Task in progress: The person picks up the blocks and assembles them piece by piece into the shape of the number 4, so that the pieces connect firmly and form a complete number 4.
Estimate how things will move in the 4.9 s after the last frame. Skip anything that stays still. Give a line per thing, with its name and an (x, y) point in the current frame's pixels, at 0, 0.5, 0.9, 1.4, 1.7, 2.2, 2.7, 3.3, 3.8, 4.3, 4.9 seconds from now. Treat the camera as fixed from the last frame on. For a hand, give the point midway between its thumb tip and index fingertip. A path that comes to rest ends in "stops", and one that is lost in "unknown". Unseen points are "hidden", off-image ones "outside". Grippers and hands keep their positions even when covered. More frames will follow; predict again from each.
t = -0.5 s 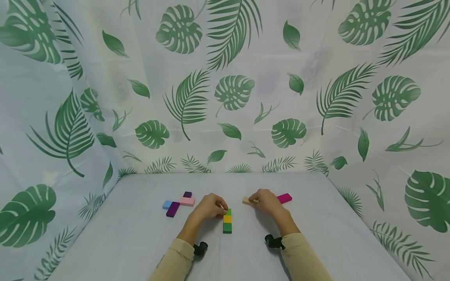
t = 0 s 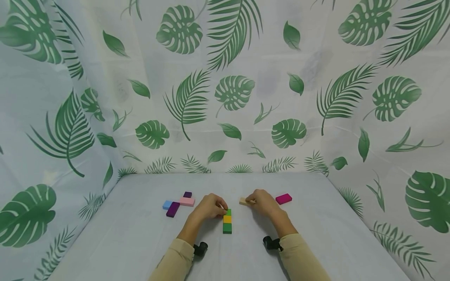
tan wooden block: (246, 202) (243, 202) (241, 202) (239, 202) (237, 203) (234, 204) (232, 204) stops
right hand: (255, 202) (253, 202) (251, 203) (249, 203) (247, 204) (244, 205) (242, 204) (242, 205) stops

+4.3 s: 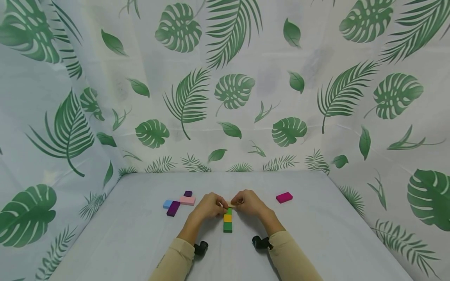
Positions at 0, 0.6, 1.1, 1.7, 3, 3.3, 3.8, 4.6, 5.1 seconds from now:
left hand: (235, 210) (235, 210) (235, 210) (233, 205) (213, 191) (210, 190) (206, 189) (195, 193) (185, 198)

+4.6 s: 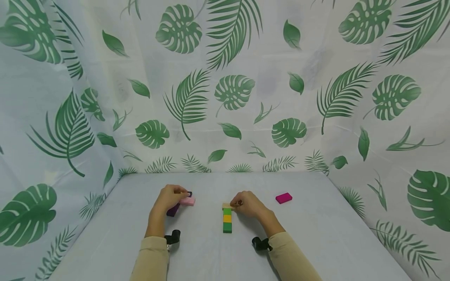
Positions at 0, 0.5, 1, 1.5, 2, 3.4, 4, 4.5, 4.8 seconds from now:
long purple block: (172, 210) (172, 210) (173, 209) (173, 209) (173, 211) (180, 212) (187, 212) (193, 212) (193, 211)
left hand: (195, 193) (185, 199) (184, 203) (183, 204) (183, 206) (190, 211) (197, 209) (202, 209) (203, 209)

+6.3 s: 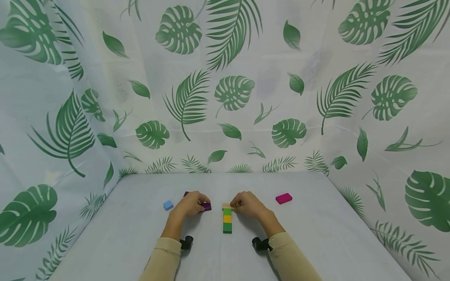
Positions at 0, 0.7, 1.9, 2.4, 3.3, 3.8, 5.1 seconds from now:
long purple block: (205, 207) (210, 206) (213, 206) stops
left hand: (214, 206) (219, 205) (223, 205) (224, 205) (226, 204) (226, 205) (207, 192)

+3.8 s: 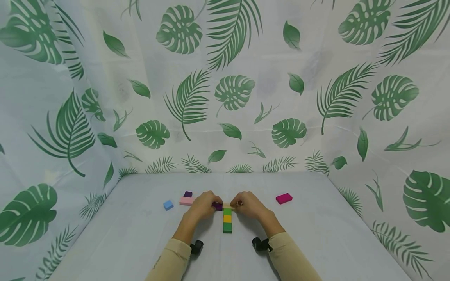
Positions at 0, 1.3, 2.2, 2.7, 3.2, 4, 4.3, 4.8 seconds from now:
left hand: (226, 205) (207, 192) (193, 193) (185, 196) (181, 200) (180, 204) stops

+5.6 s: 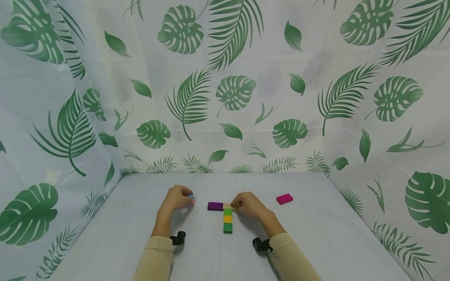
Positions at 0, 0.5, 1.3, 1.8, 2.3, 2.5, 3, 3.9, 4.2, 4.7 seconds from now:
small light blue block: (191, 197) (201, 201) (199, 202) (198, 203) (201, 203) (201, 203) (203, 202) stops
left hand: (201, 196) (212, 200) (208, 201) (206, 202) (209, 201) (210, 201) (212, 201) stops

